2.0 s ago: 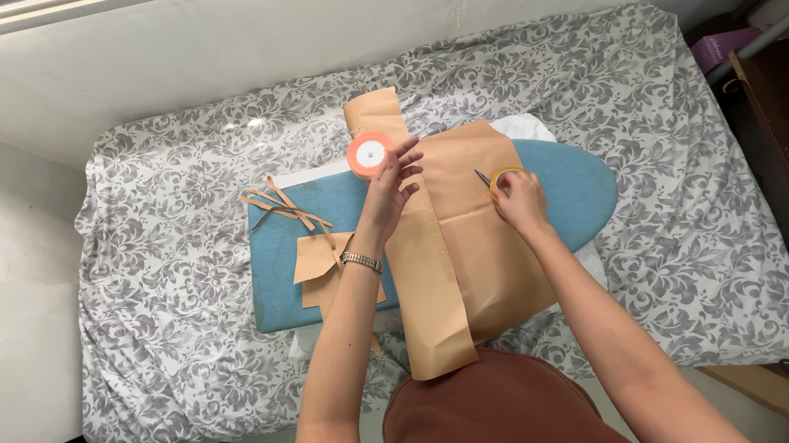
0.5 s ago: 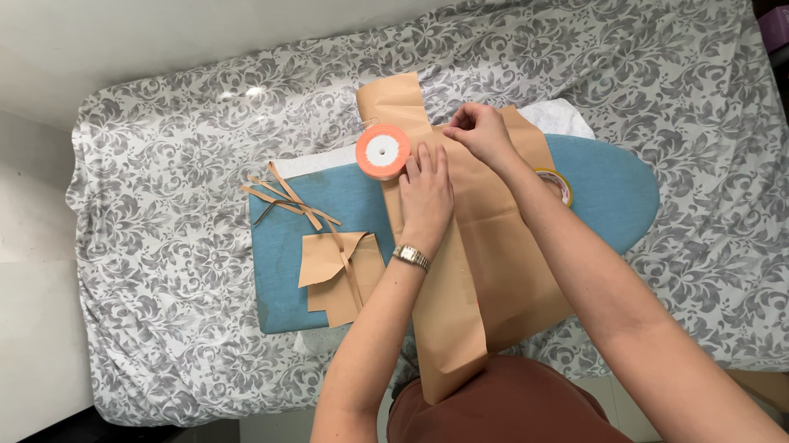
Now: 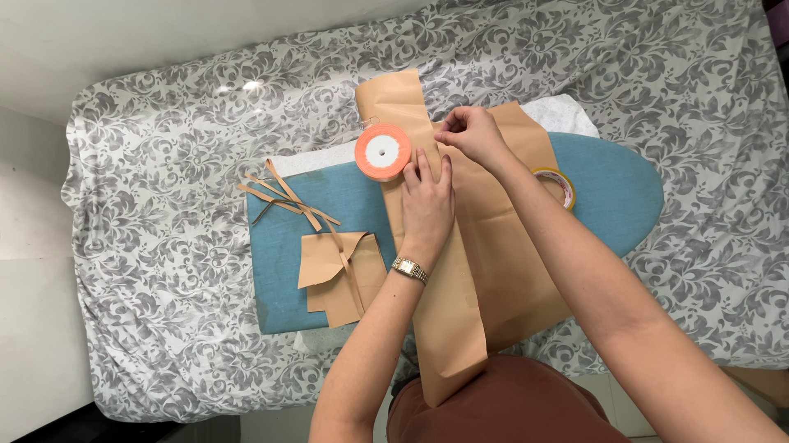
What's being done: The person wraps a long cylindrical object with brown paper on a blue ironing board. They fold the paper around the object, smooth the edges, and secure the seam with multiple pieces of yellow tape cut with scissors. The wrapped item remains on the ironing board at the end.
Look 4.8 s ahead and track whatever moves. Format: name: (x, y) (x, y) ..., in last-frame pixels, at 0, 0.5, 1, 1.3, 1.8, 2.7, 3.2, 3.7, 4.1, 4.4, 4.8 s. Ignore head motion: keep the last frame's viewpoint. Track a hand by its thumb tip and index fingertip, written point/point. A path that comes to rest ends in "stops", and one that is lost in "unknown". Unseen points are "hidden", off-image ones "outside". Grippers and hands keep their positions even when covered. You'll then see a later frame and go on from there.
long package in brown wrapping paper: (444, 236) (443, 238) (443, 238) (444, 238) (442, 235) (444, 240) (445, 242) (451, 256) (446, 257) (454, 285) (454, 285)
yellow tape roll: (554, 188) (554, 188) (554, 188) (554, 188) (554, 188) (554, 188) (554, 188) (550, 198) (546, 194) (526, 202) (494, 227)
left hand: (444, 187)/(443, 155) (447, 183)/(441, 151) (438, 183)/(425, 146) (439, 186)/(430, 152) (441, 184)/(431, 149) (451, 198)/(433, 165) (452, 195)/(437, 160) (456, 197)/(445, 163) (472, 248)/(465, 227) (472, 195)/(470, 183) (455, 166)/(457, 149)
right hand: (439, 136)/(446, 132) (439, 139)/(445, 136) (439, 140)/(445, 139) (440, 139)/(444, 141) (442, 144)/(443, 144) (429, 122)/(433, 134) (461, 149)/(456, 148) (540, 218)/(548, 207) (535, 208)/(545, 199) (516, 199)/(520, 196) (488, 220)/(490, 213)

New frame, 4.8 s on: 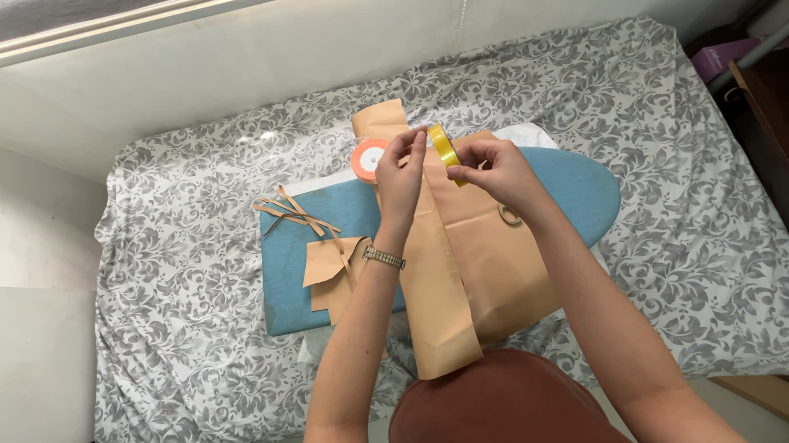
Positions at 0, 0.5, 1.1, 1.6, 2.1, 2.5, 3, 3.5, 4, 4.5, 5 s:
yellow tape roll: (445, 154) (435, 155) (441, 158) (425, 139) (430, 165) (419, 179) (427, 177) (432, 176) (429, 167) (447, 172) (464, 177)
scissors with tan handles: (507, 212) (507, 212) (507, 212) (507, 212) (504, 198) (497, 132) (483, 135) (476, 127) (480, 127) (505, 191) (502, 205)
left hand: (422, 136)/(425, 128) (408, 121)/(412, 121) (407, 103)/(415, 101) (405, 104)/(414, 105) (383, 100)/(401, 92) (371, 89)/(399, 106) (380, 79)/(415, 104) (387, 77)/(421, 102) (382, 77)/(420, 95) (414, 118)/(427, 107) (432, 140)/(437, 121)
right hand: (450, 172)/(452, 170) (437, 164)/(445, 168) (424, 142)/(441, 158) (496, 145)/(500, 147) (513, 211)/(520, 205) (510, 157)/(523, 147) (498, 177)/(519, 140) (506, 147)/(523, 130) (508, 147)/(528, 131) (509, 200)/(524, 198) (471, 187)/(473, 189)

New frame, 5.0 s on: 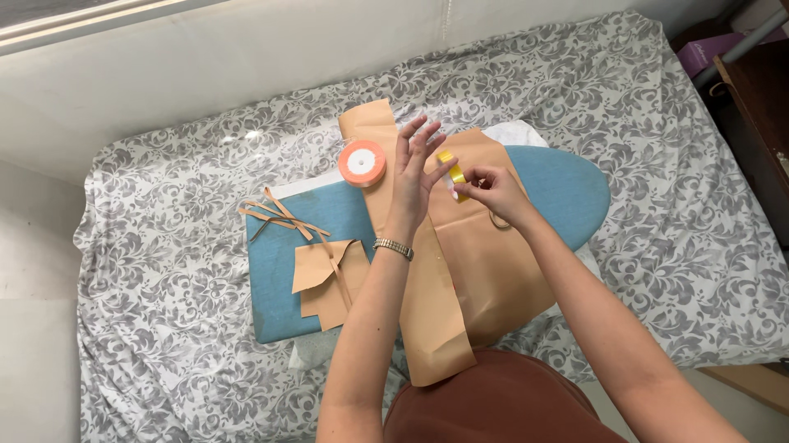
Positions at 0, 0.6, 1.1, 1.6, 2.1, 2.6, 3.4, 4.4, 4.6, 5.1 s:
long package in brown wrapping paper: (425, 241) (425, 241) (425, 241) (418, 229) (419, 226) (419, 227) (421, 229) (422, 235) stops
orange ribbon spool: (361, 162) (361, 162) (361, 162) (361, 162) (361, 162) (361, 162) (361, 162) (361, 162) (361, 162) (344, 170)
yellow tape roll: (452, 176) (508, 191) (520, 192) stops
left hand: (418, 139)/(423, 120) (388, 169)/(394, 148) (414, 183)/(413, 159) (417, 182)/(407, 156) (423, 180)/(405, 150) (409, 174)/(400, 146) (410, 173)/(400, 152) (411, 177)/(398, 147) (411, 175)/(396, 146) (379, 177)/(379, 155)
right hand: (460, 186)/(462, 188) (496, 200)/(504, 194) (432, 146)/(433, 148) (421, 139)/(427, 141) (411, 139)/(417, 141) (412, 139)/(418, 140) (407, 145)/(417, 147) (412, 152)/(417, 155) (414, 152)/(420, 154) (420, 167)/(421, 168)

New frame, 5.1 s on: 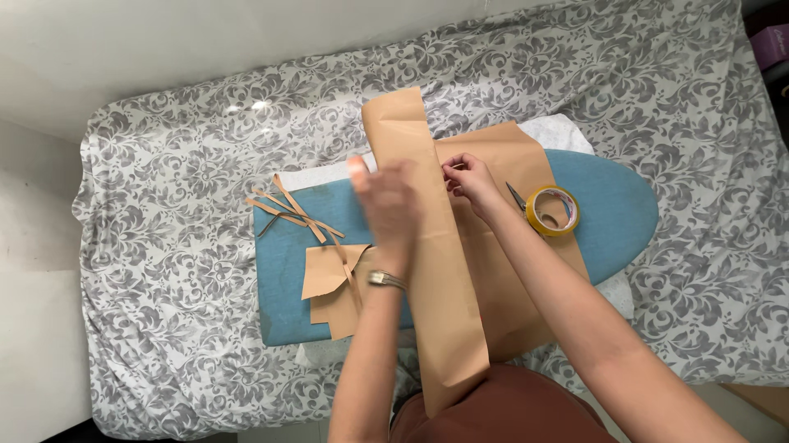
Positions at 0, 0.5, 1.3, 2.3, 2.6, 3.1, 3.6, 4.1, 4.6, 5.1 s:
orange ribbon spool: (361, 172) (333, 180) (333, 177) (352, 241) stops
yellow tape roll: (551, 212) (551, 212) (551, 212) (551, 212) (551, 212) (551, 212) (553, 204) (567, 205) (598, 216) (598, 216)
scissors with tan handles: (525, 207) (525, 207) (525, 207) (525, 207) (525, 207) (525, 207) (522, 204) (545, 199) (573, 207) (573, 207)
left hand: (401, 186)/(404, 163) (356, 208)/(341, 182) (350, 192)/(331, 177) (384, 238)/(386, 214) (444, 237)/(428, 204) (441, 247)/(426, 214) (465, 268)/(448, 233) (467, 301)/(452, 251) (425, 244)/(378, 215) (430, 239)/(379, 203)
right hand: (445, 166)/(446, 167) (454, 172)/(455, 175) (432, 178)/(439, 170) (449, 274)/(452, 203) (457, 308)/(463, 230) (454, 311)/(458, 239) (511, 219)/(519, 192) (544, 220)/(567, 177) (476, 228)/(480, 209) (439, 239)/(440, 208)

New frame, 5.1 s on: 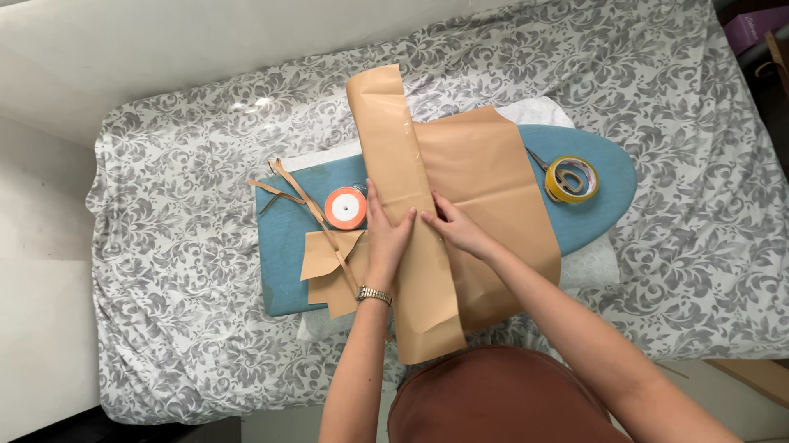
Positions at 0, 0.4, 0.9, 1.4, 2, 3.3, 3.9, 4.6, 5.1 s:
left hand: (414, 212)/(366, 180) (417, 211)/(402, 184) (434, 222)/(410, 187) (436, 224)/(410, 179) (434, 219)/(412, 181) (413, 212)/(406, 196) (388, 204)/(384, 209) (393, 202)/(386, 206) (389, 202)/(380, 193)
right hand: (423, 213)/(424, 187) (442, 214)/(435, 205) (513, 224)/(540, 192) (519, 217)/(538, 197) (526, 199)/(529, 176) (420, 223)/(410, 186) (437, 248)/(430, 215) (488, 272)/(492, 250) (497, 265)/(484, 238)

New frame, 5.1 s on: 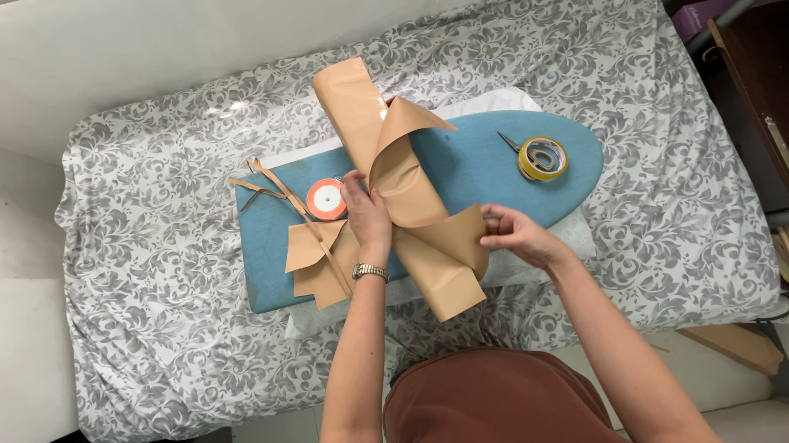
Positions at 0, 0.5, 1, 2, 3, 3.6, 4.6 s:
long package in brown wrapping paper: (401, 192) (400, 188) (400, 194) (400, 195) (402, 192) (403, 193) (435, 205)
left hand: (373, 189)/(364, 180) (382, 184)/(380, 182) (383, 187)/(378, 180) (383, 185)/(376, 177) (377, 189)/(360, 179) (381, 189)/(366, 181) (385, 160)/(372, 150)
right hand: (481, 242)/(468, 218) (471, 264)/(469, 242) (473, 280)/(476, 281) (484, 288)/(486, 285) (412, 207)/(422, 173) (400, 132)/(400, 99) (415, 195)/(423, 165)

